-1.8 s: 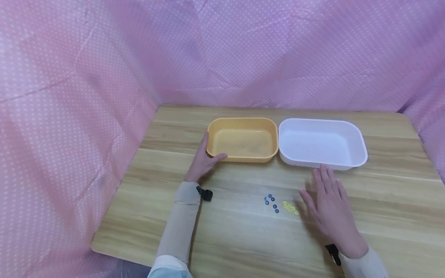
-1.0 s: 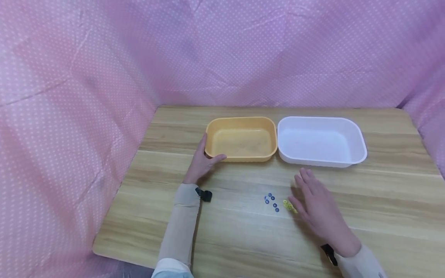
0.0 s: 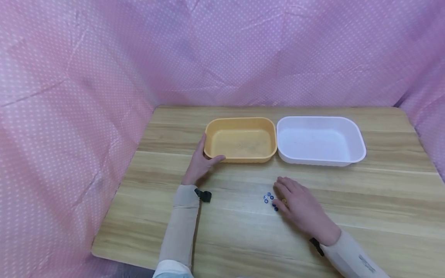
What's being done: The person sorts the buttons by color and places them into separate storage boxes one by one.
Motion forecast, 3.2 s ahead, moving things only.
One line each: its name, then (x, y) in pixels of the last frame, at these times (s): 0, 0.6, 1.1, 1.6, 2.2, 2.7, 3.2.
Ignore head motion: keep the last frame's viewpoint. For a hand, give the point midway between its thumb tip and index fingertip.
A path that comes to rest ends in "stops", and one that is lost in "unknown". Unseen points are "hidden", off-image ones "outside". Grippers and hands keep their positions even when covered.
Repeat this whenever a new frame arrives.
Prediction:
right hand: (274, 194) (270, 196) (268, 199) (269, 201) stops

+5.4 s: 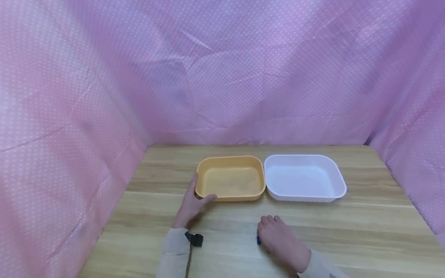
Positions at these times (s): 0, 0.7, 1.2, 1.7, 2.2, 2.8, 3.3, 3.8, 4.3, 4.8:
dark blue button: hidden hidden hidden hidden hidden hidden (253, 206) (249, 193) (245, 186) (241, 184)
right hand: (263, 237) (262, 235) (263, 233) (263, 235) (263, 236) (256, 231) (253, 210) (248, 196) (245, 187) (240, 186)

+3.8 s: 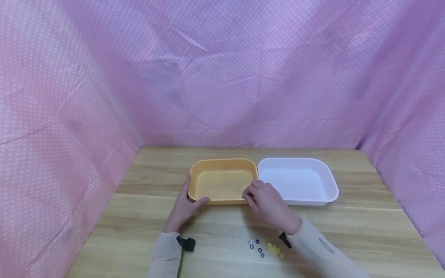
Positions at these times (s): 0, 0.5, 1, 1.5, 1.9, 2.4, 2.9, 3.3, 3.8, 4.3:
dark blue button: (243, 196) (239, 188) (235, 187) (233, 187) (231, 180) (228, 176) (225, 176) (226, 176) (225, 182) (227, 186)
right hand: (242, 199) (239, 190) (234, 188) (233, 188) (230, 181) (227, 176) (225, 177) (225, 178) (226, 185) (230, 188)

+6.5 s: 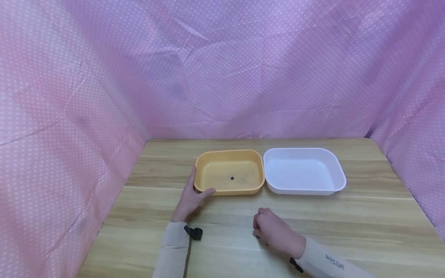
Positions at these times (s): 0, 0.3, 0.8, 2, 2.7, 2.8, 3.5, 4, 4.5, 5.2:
dark blue button: hidden hidden hidden hidden (253, 225) (252, 220) (250, 187) (245, 174) (243, 168) (237, 167)
right hand: (255, 236) (255, 236) (257, 233) (262, 229) (256, 228) (253, 223) (250, 190) (248, 180) (246, 173) (240, 172)

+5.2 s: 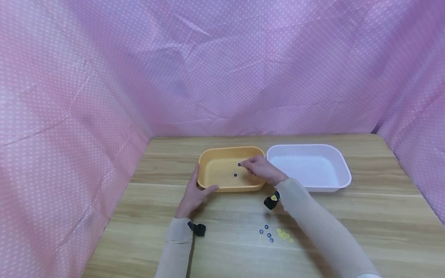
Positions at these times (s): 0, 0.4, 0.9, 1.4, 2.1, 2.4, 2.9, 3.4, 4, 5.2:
dark blue button: (240, 164) (237, 168) (237, 168) (240, 173) stops
right hand: (242, 169) (242, 172) (242, 171) (243, 173) (244, 176) (243, 175) (242, 169) (253, 204) (268, 231) (271, 239)

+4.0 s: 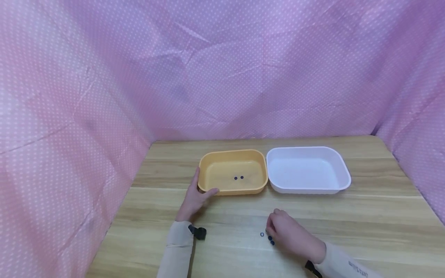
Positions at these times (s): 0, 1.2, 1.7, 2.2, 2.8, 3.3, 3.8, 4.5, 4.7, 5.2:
dark blue button: (270, 238) (269, 235) hidden hidden hidden hidden hidden (257, 209) (258, 198) (254, 176)
right hand: (268, 233) (271, 241) (272, 238) (270, 238) (270, 237) (267, 236) (266, 237) (257, 213) (259, 200) (258, 180)

